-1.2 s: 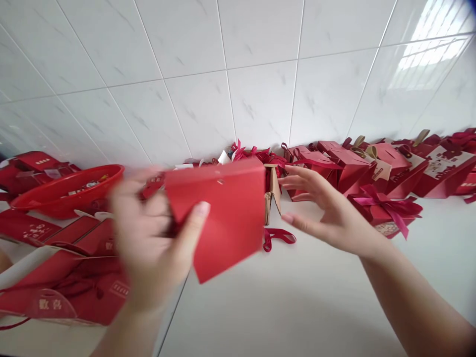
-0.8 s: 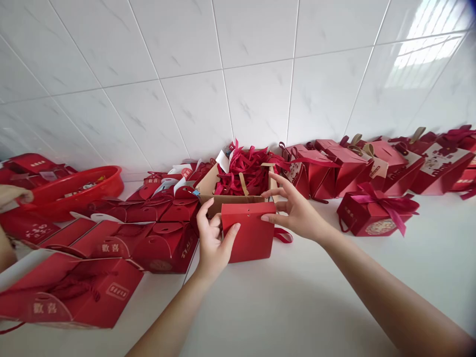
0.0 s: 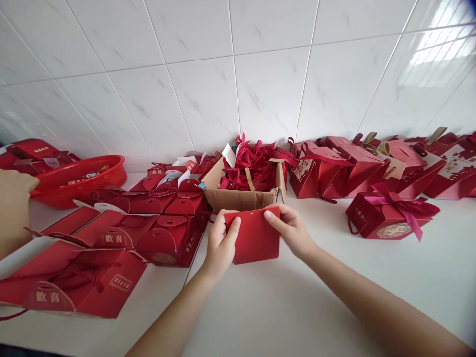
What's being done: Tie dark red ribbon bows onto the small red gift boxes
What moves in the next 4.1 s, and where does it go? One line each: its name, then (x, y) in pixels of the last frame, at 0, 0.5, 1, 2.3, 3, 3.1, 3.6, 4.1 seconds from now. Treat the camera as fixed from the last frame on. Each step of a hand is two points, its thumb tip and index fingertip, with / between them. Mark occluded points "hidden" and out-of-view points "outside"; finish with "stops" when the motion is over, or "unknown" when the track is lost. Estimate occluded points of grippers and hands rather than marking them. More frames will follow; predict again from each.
small red gift box: (254, 235) (264, 237) (264, 238) (258, 258) (259, 258) (259, 259) (257, 258) (255, 258)
white printed card: (228, 155) (228, 155) hidden (258, 243) (259, 244) (258, 245) stops
left hand: (240, 217)/(240, 219) (232, 155)/(234, 162) unknown
right hand: (265, 213)/(264, 219) (272, 203)/(270, 209) (271, 208)/(267, 215) (276, 223)/(271, 230) (267, 230)/(264, 230) stops

